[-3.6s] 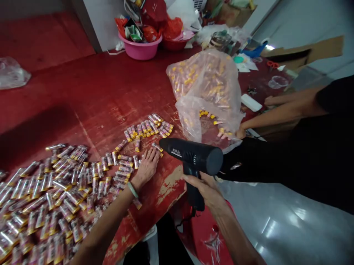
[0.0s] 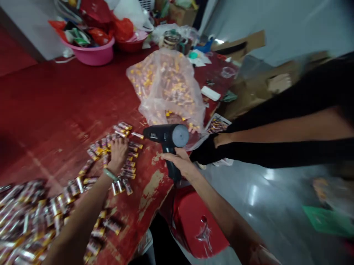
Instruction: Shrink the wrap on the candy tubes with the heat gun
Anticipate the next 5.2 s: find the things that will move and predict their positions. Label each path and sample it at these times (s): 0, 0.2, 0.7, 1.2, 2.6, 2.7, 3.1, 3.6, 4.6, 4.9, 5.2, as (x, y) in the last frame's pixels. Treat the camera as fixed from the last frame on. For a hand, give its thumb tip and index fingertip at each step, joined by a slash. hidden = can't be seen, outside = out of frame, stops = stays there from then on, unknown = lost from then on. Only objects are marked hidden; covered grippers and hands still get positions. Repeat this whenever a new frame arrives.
black heat gun: (167, 137) (163, 140) (157, 131) (137, 141) (197, 208) (208, 234) outside (192, 195) (164, 169) (158, 162) (119, 157)
batch of yellow-capped candy tubes: (117, 149) (116, 153) (119, 155) (117, 162) hidden hidden hidden (120, 160) (116, 168) (114, 173) (109, 165)
left hand: (124, 146)/(127, 141) (123, 150)/(125, 141) (124, 149)/(123, 141) (118, 155)/(113, 146) unknown
right hand: (160, 156)/(164, 159) (158, 158)/(162, 160) (152, 150)/(158, 151) (135, 162)/(141, 161) outside/(193, 244) outside outside (170, 225)/(176, 222) unknown

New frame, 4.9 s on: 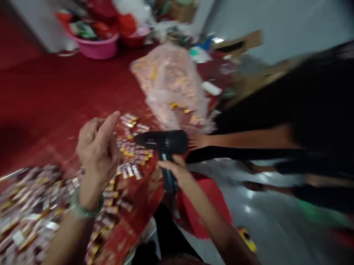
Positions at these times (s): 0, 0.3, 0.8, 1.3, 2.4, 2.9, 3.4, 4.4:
black heat gun: (164, 143) (128, 140) (112, 129) (117, 120) (156, 115) (145, 121) (141, 119) hidden
batch of yellow-capped candy tubes: (131, 145) (114, 153) (113, 156) (119, 153) (130, 147) (127, 148) (124, 150) (124, 151)
left hand: (110, 140)/(116, 118) (89, 157)/(93, 154) (93, 157)/(92, 154) (96, 141)/(96, 142) (131, 123)/(132, 119) (124, 140)/(123, 131) (105, 136)/(102, 129) (130, 148)/(125, 139)
right hand: (149, 163)/(152, 167) (124, 161)/(131, 160) (111, 149)/(118, 151) (115, 138)/(121, 142) (152, 131)/(156, 132) (142, 137)/(147, 140) (139, 137)/(143, 139) unknown

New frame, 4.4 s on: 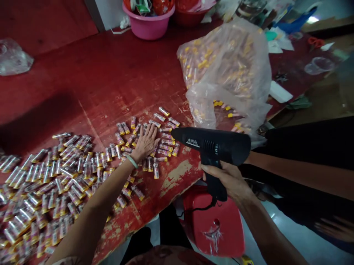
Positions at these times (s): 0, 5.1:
batch of yellow-capped candy tubes: (152, 140) (142, 143)
left hand: (159, 139)/(157, 128) (120, 145)/(124, 137)

